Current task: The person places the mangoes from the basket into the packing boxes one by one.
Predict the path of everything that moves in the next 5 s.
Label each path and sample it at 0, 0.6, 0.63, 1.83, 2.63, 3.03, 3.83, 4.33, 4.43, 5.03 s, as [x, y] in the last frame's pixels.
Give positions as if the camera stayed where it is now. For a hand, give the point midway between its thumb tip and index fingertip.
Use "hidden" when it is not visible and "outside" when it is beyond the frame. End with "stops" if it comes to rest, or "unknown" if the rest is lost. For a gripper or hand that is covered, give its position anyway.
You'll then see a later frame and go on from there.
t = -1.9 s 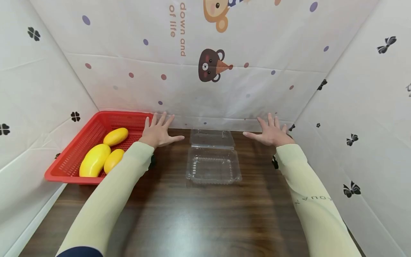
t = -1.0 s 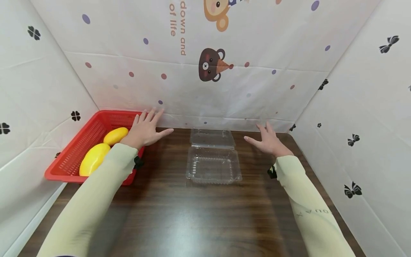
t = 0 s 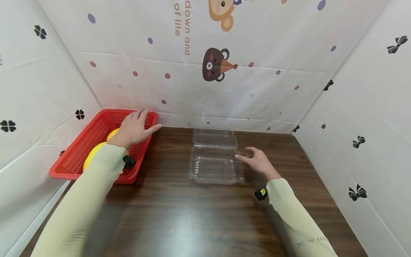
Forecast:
small yellow mango: [114, 133] [114, 133] [114, 133] [114, 133] [120, 133] [123, 133] [123, 134] [123, 129] [124, 128] [131, 125]
left hand: [154, 118] [139, 116] [138, 117] [115, 132] unknown
right hand: [243, 153] [241, 166] stops

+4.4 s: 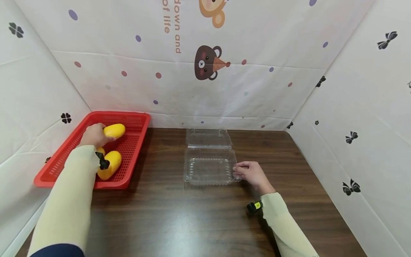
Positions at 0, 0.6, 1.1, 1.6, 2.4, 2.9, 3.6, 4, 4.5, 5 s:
small yellow mango: [113, 131] [119, 128] [123, 125] [131, 123] [152, 128] [171, 139] [189, 152] [197, 160] [203, 167] [204, 171]
left hand: [109, 135] [116, 129] [120, 125] [128, 123] [149, 128] [168, 139] [187, 154] [196, 161] [202, 168] [205, 172]

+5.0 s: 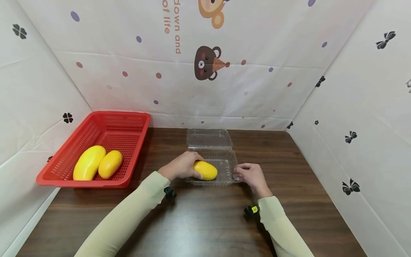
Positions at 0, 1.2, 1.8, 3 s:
left hand: [205, 171] [203, 176] [202, 176] [195, 167]

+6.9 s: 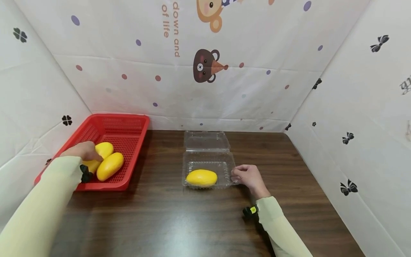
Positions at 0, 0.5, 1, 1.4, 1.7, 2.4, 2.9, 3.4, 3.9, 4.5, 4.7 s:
large yellow mango: [96, 156] [97, 154] [99, 152] [101, 148] [104, 143] [115, 130] [127, 124] [140, 122] [153, 124] [171, 129] [176, 132]

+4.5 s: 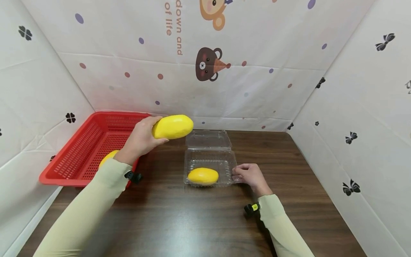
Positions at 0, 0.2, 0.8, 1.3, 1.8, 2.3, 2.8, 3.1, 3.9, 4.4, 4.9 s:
large yellow mango: [173, 127] [178, 130] [189, 137] [195, 141] [199, 145] [203, 150] [206, 153] [207, 155] [207, 158] stops
left hand: [165, 130] [170, 132] [182, 138] [188, 142] [192, 146] [196, 150] [200, 153] [202, 155] [203, 157] stops

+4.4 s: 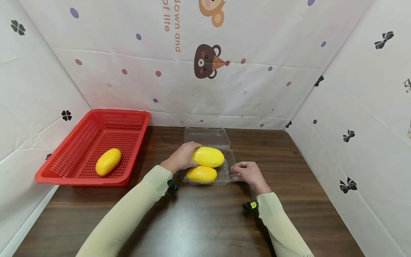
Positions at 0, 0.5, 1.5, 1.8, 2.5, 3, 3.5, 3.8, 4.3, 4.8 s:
left hand: [201, 156] [201, 157] [194, 154] [188, 146] [170, 132] [153, 127] [130, 131] [124, 137] [116, 147] [111, 152]

